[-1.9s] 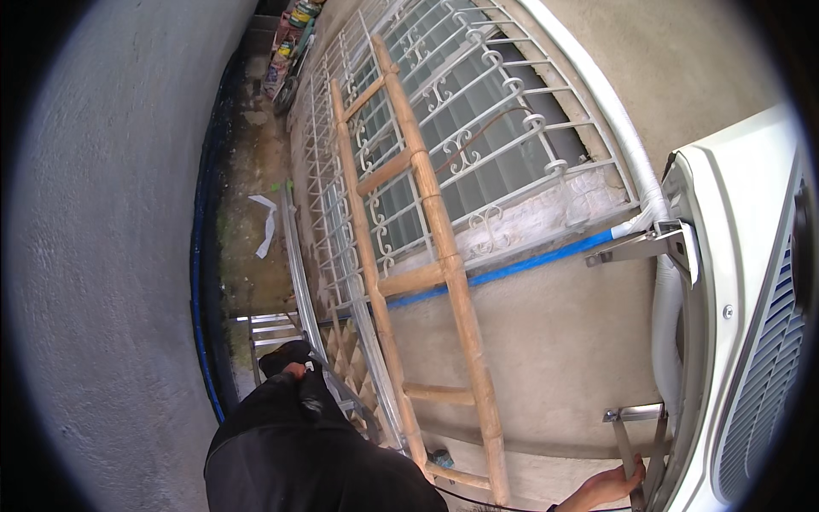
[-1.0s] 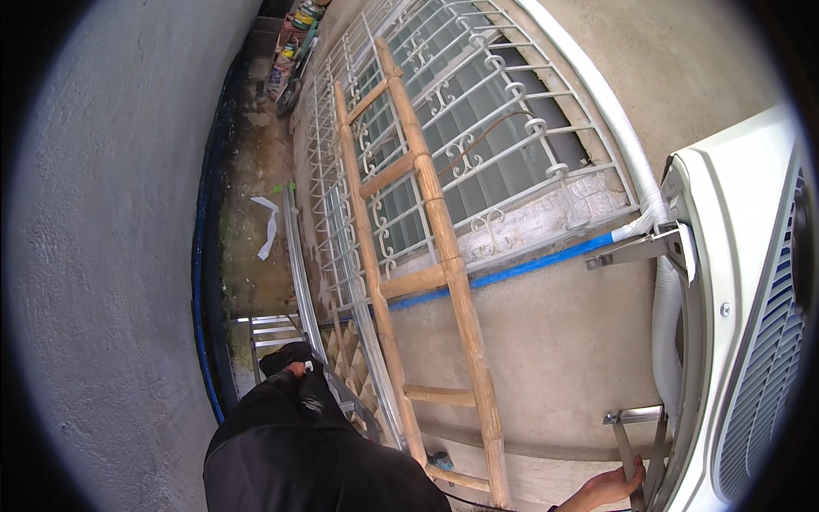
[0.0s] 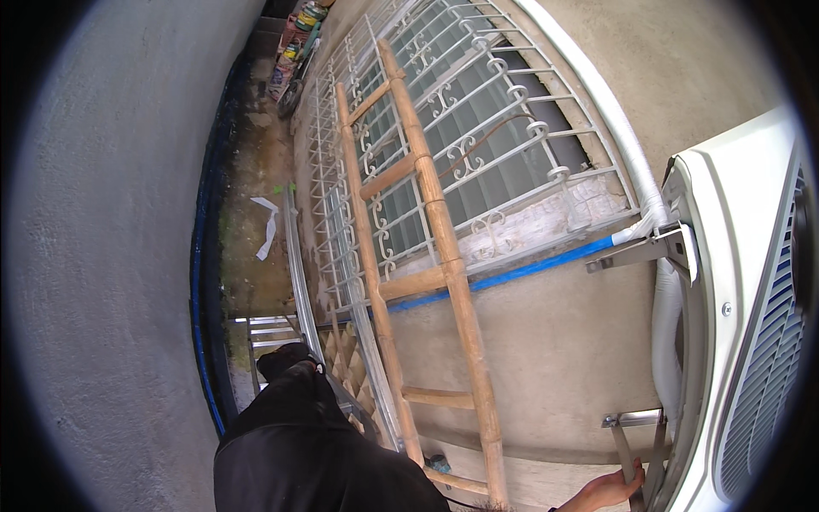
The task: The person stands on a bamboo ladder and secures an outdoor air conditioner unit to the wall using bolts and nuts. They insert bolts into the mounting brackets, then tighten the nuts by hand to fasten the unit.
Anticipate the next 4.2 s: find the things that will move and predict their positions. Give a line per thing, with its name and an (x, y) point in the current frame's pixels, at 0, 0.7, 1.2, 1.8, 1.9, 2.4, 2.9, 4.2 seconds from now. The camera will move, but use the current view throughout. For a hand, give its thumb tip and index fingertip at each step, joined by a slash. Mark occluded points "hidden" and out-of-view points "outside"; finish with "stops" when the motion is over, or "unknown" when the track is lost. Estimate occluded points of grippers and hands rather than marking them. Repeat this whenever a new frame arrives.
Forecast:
left hand: (309, 373)/(310, 371) (299, 376)/(301, 376) (299, 384)/(309, 384) (316, 377)/(311, 377) (319, 376)/(313, 373) (323, 316)/(328, 326) (449, 449)/(451, 440) (353, 395)/(350, 398)
right hand: (637, 466)/(634, 459) (639, 474)/(643, 460) (638, 472)/(641, 459) (637, 473)/(640, 460) (637, 473)/(640, 461) (606, 468)/(615, 472) (451, 417)/(434, 407) (404, 404)/(395, 411)

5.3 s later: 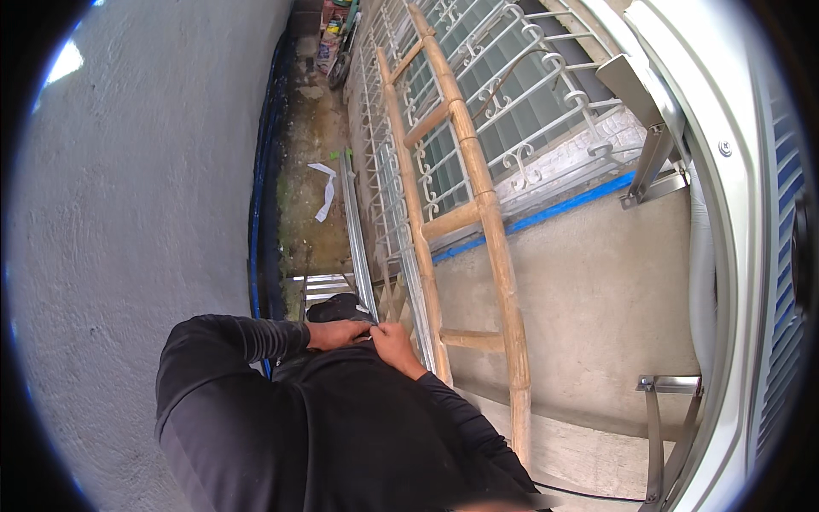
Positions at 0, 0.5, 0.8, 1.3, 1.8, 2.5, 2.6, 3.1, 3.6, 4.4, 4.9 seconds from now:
left hand: (366, 343)/(372, 334) (367, 348)/(377, 342) (379, 347)/(384, 338) (378, 337)/(376, 326) (382, 340)/(377, 329) (364, 342)/(357, 336) (363, 341)/(356, 335) (363, 343)/(359, 337) stops
right hand: (372, 328)/(376, 335) (369, 325)/(376, 331) (370, 325)/(377, 329) (369, 322)/(377, 329) (393, 321)/(387, 326) (367, 333)/(359, 325) (367, 333)/(360, 326) (367, 329)/(363, 331) stops

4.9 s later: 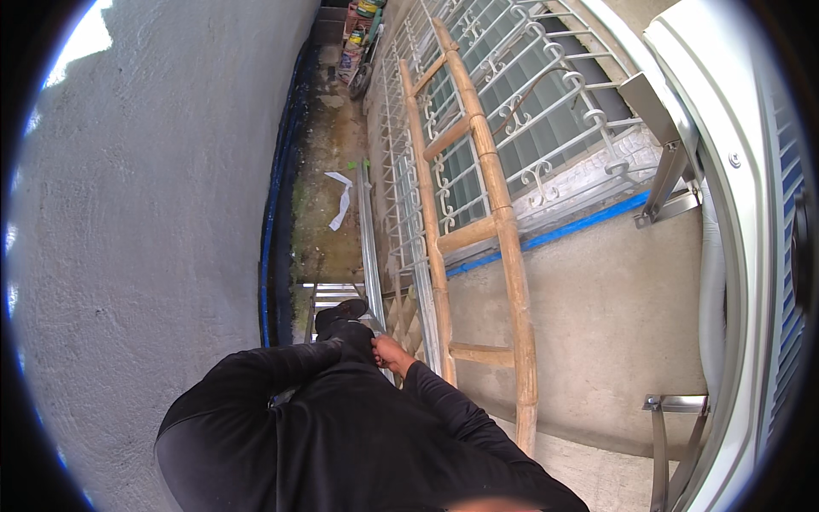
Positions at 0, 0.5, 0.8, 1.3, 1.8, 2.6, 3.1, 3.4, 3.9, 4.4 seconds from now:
left hand: (370, 357)/(365, 354) (372, 360)/(365, 350) (363, 361)/(366, 351) (327, 364)/(337, 366) (419, 286)/(426, 283) (356, 354)/(347, 342) (330, 378)/(321, 370) (335, 370)/(321, 364) (333, 370)/(320, 358) (331, 353)/(329, 344)
right hand: (370, 339)/(371, 346) (370, 343)/(367, 345) (370, 347)/(365, 347) (377, 348)/(374, 346) (432, 316)/(425, 314) (467, 335)/(458, 339) (422, 385)/(419, 386) (431, 404)/(422, 402) (436, 409)/(426, 411) (428, 410)/(420, 415)

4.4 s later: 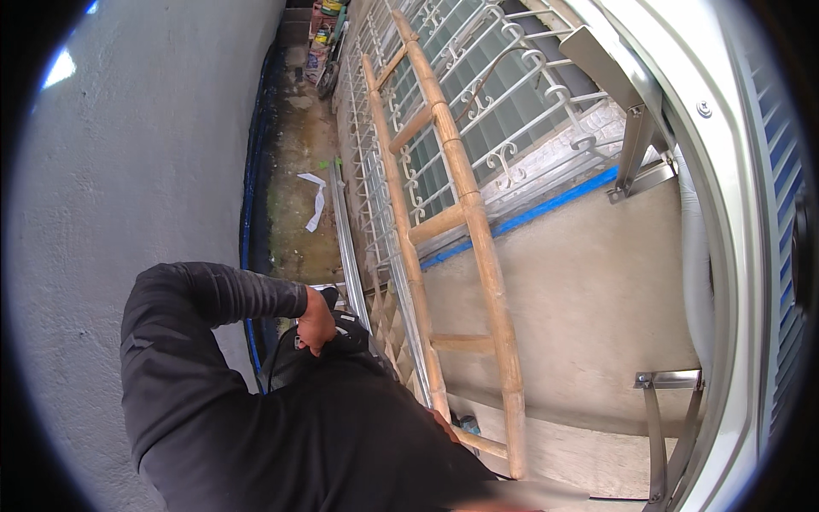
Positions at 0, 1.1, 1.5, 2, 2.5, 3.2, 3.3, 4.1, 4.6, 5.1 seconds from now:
brass bolt with washer: hidden hidden hidden hidden (432, 326) (487, 350) (485, 353) (487, 374) (488, 377) (487, 382)
small brass hex nut: hidden hidden hidden hidden hidden (489, 354) (487, 358) (488, 380) (488, 383) (487, 387)
left hand: (310, 355)/(309, 346) (303, 349)/(288, 341) (310, 326)/(308, 319) (314, 316)/(307, 313) (438, 315)/(445, 318) (486, 342)/(494, 345) (485, 342)/(490, 349) (492, 364)/(491, 372) (494, 369)/(491, 375) (495, 372)/(490, 379)
right hand: (414, 404)/(407, 410) (418, 376)/(421, 381) (415, 375)/(422, 380) (401, 374)/(403, 374) (436, 335)/(439, 330) (485, 357)/(490, 350) (485, 361)/(489, 353) (497, 383)/(483, 375) (498, 388)/(483, 378) (498, 391)/(481, 380)

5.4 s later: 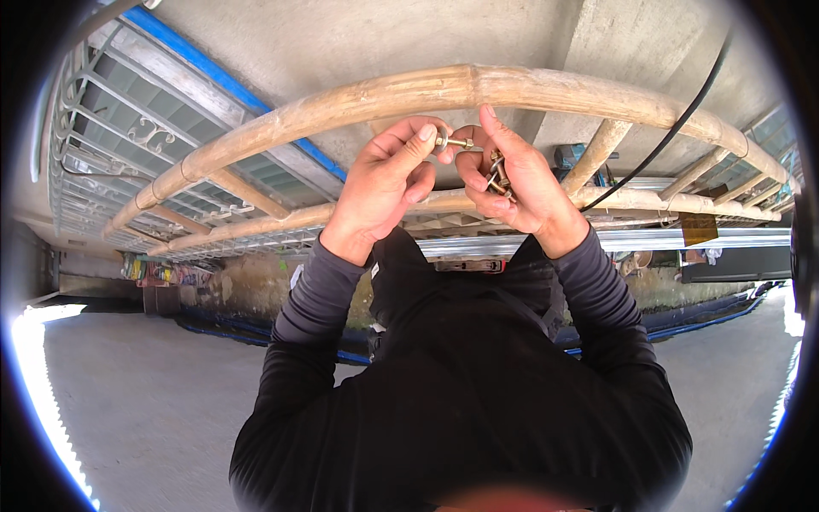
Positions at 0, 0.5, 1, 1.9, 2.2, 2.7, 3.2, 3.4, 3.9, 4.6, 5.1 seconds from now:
small brass hex nut: (468, 143) (474, 150) (474, 151) (483, 150) (483, 147) (486, 147) hidden hidden hidden hidden hidden
handful of bolts, nuts and washers: (499, 178) (503, 183) (510, 186) (518, 188) (514, 187) (506, 186) (512, 215) (497, 229) (485, 218) (477, 226) (470, 228)
right hand: (488, 109)/(454, 153) (486, 127)/(467, 158) (486, 129)/(465, 155) (496, 125)/(475, 159) (489, 139)/(478, 148) (491, 130)/(471, 162) (499, 203)/(487, 186) (483, 214)/(475, 197) (474, 199)/(463, 195) (460, 197)/(441, 207) (453, 199)/(435, 210)

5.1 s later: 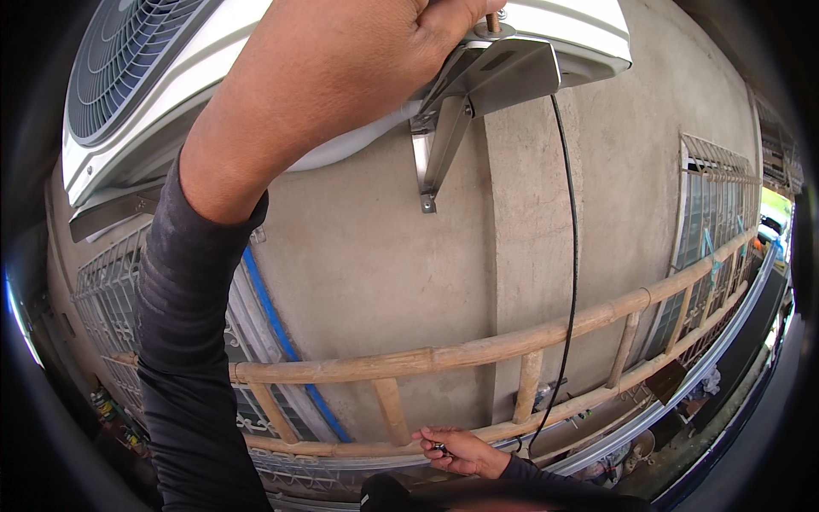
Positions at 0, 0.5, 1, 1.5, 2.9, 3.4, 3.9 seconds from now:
brass bolt with washer: (493, 19) (492, 18) (490, 22) (480, 26) (511, 62) (511, 62) (539, 56)
small brass hex nut: hidden hidden hidden hidden (481, 376) (514, 276) (518, 94)
handful of bolts, nuts and washers: (439, 448) (438, 450) (436, 450) (435, 450) hidden hidden (622, 100)
left hand: (492, 2)/outside outside outside (511, 0)/(484, 3) (472, 381)/(481, 373) (503, 292)/(522, 275) (512, 104)/(531, 105)
right hand: (426, 430)/(414, 438) (424, 431)/(412, 441) (422, 433)/(410, 442) (420, 432)/(412, 442) (489, 369)/(482, 370) (606, 297)/(608, 234) (555, 127)/(515, 29)

